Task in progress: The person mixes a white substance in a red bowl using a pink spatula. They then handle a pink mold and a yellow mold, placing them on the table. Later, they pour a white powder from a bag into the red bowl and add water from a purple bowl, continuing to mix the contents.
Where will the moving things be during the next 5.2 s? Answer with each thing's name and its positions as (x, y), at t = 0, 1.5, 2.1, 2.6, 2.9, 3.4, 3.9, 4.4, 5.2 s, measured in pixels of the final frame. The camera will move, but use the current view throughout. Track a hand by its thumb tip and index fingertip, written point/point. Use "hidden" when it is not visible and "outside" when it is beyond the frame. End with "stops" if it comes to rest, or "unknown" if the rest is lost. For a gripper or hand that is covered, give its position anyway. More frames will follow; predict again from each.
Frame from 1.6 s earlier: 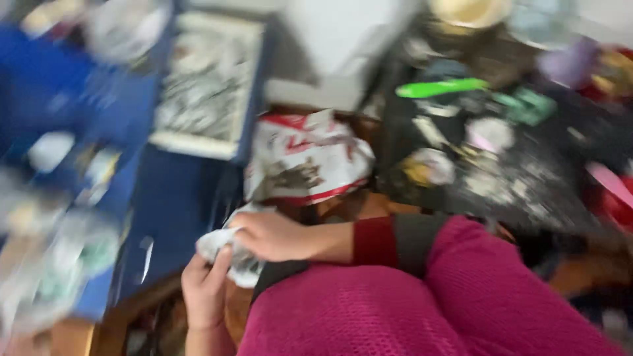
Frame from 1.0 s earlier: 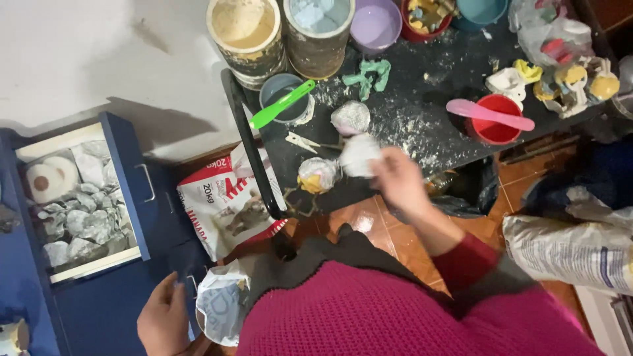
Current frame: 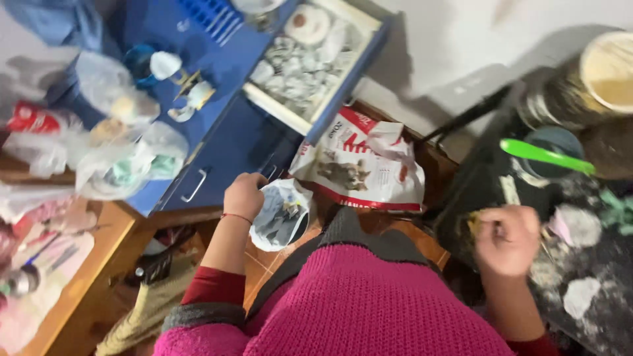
U-shaped metal impression tray: hidden (280, 84) (247, 86) (329, 142) (386, 205) outside (515, 269) (526, 259) (536, 264)
left hand: (257, 188)/(264, 182) (231, 178)/(229, 171) (240, 104)/(258, 102) (318, 151)/(326, 142) (370, 204)/(355, 201) outside (496, 257)/(484, 246) (509, 265)/(499, 234) (600, 322)/(629, 289)
right hand: (488, 217)/(486, 218) (296, 93)/(306, 91) (269, 105)/(267, 104) (341, 159)/(341, 143) (380, 202)/(385, 197) outside outside outside outside

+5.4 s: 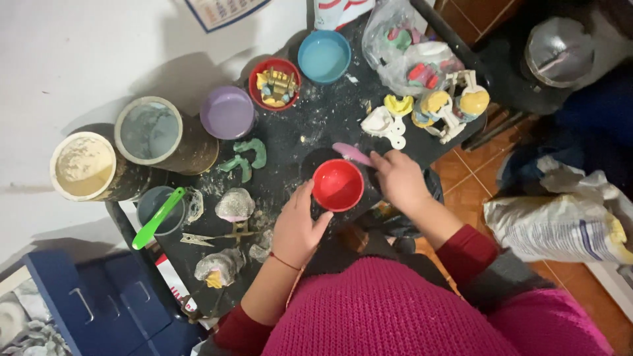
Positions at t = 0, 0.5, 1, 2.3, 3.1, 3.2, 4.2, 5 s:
white and red powder pouch: (341, 12) (341, 12) outside (422, 146) (400, 161) (400, 161) (387, 162) (389, 161)
left hand: (328, 213)/(307, 180) (344, 22)/outside outside (351, 175)/(346, 158) (358, 198)/(352, 158) (356, 199)/(347, 153) (343, 206)/(333, 155) (345, 210)/(336, 158)
right hand: (380, 171)/(374, 153) (511, 189)/(514, 185) (519, 282)/(524, 277) (442, 205)/(440, 178) (427, 201)/(435, 165) (426, 201)/(433, 164) (422, 200)/(428, 164) (427, 200)/(434, 165)

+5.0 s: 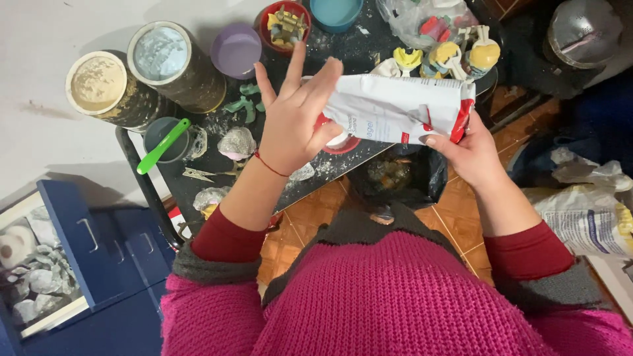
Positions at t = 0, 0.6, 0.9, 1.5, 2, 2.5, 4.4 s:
white and red powder pouch: (396, 109) (415, 93) (416, 89) (410, 102) (408, 104) (406, 104) outside
left hand: (345, 129)/(340, 71) (315, 122)/(299, 54) (280, 125)/(274, 79) (270, 140)/(273, 107) (272, 139)/(278, 105) (271, 139)/(278, 105) outside
right hand: (428, 140)/(438, 105) (432, 143)/(440, 114) (435, 141)/(431, 129) (429, 152)/(432, 133) (427, 154)/(428, 140) (426, 154)/(429, 139) (518, 109)/(511, 94)

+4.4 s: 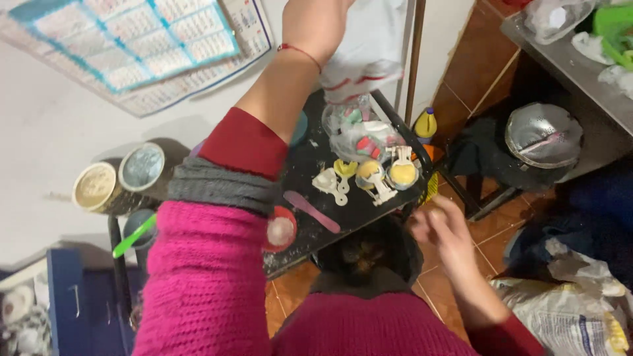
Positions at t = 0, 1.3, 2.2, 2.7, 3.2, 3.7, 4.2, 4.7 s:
red mixing bowl: (278, 228) (272, 230) (155, 280) (200, 241) (280, 241) (290, 248) (282, 249) (267, 251)
white and red powder pouch: (364, 49) (321, 75) (321, 75) (321, 75) hidden hidden hidden hidden
purple bowl: (159, 174) (159, 174) (171, 161) (170, 199) (258, 239) (277, 242) (276, 238) (268, 235)
left hand: outside/(342, 0) (253, 298)/(249, 286) (143, 296)/(167, 273) (189, 255)/(205, 237) (266, 245)/(282, 228) (275, 249)/(294, 231) (269, 251)/(289, 233) (254, 252)/(276, 234)
right hand: (436, 214)/(435, 198) (291, 230)/(290, 224) (212, 176)/(217, 163) (244, 214)/(248, 198) (320, 263)/(328, 248) (330, 269)/(338, 256) (321, 266)/(330, 255) (304, 265)/(312, 253)

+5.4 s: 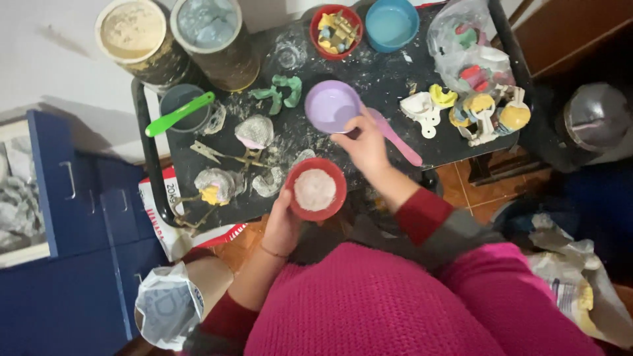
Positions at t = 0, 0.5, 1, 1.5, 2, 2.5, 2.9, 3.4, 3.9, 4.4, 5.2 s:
pink spatula: (395, 137) (383, 128) (427, 149) (441, 183) (433, 171) (436, 170) (426, 170) (419, 179) (429, 149) (423, 166) (430, 170)
red mixing bowl: (315, 189) (309, 183) (375, 163) (423, 168) (419, 171) (414, 169) (411, 168) (408, 168) (411, 167) (409, 166) (415, 169)
purple bowl: (332, 107) (330, 94) stops
left hand: (287, 190)/(304, 170) (278, 188)/(303, 174) (348, 151)/(368, 140) (396, 151)/(421, 143) (392, 151)/(420, 149) (388, 145)/(418, 146) (384, 143)/(414, 145) (390, 143)/(419, 149) (390, 140)/(417, 145) (390, 137)/(418, 144) (400, 139)/(427, 150)
right hand: (334, 139)/(348, 132) (396, 153)/(400, 129) (455, 161)/(460, 142) (474, 194)/(476, 193) (459, 176)/(460, 173) (460, 177)/(462, 174) (454, 182)/(454, 181) (441, 175)/(443, 174) (448, 164)/(449, 161) (447, 176)/(438, 168) (457, 182)/(458, 181)

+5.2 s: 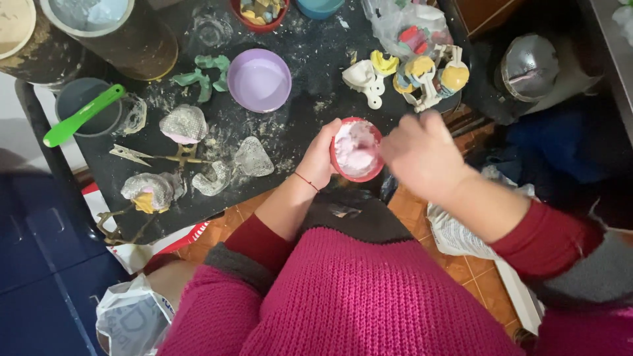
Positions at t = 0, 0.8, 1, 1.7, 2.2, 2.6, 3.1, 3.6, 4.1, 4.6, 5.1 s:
pink spatula: (368, 149) (382, 127) (385, 145) (389, 124) (362, 152) (368, 144) (365, 139) (378, 129) (389, 121) (358, 155) (366, 129)
red mixing bowl: (357, 149) (369, 149) (363, 141) (378, 153) (354, 127) (353, 129) (347, 129) (351, 136) (364, 139) (342, 131) (349, 122)
left hand: (337, 120)/(366, 128) (352, 123)/(378, 123) (345, 121)/(364, 112) (370, 130)/(382, 122) (331, 117)/(334, 96) (324, 118)/(338, 97) (324, 118)/(337, 96) (331, 127)/(340, 104) (350, 131)/(355, 104) (332, 115)/(328, 103) (325, 111)/(329, 90)
right hand: (394, 158)/(395, 157) (405, 137)/(410, 133) (398, 154)/(410, 152) (415, 121)/(403, 109) (368, 160)/(370, 171) (397, 171)/(377, 136) (393, 166)/(372, 135) (388, 131)/(403, 140) (409, 128)/(410, 124) (365, 165)/(369, 159) (390, 152)/(375, 125)

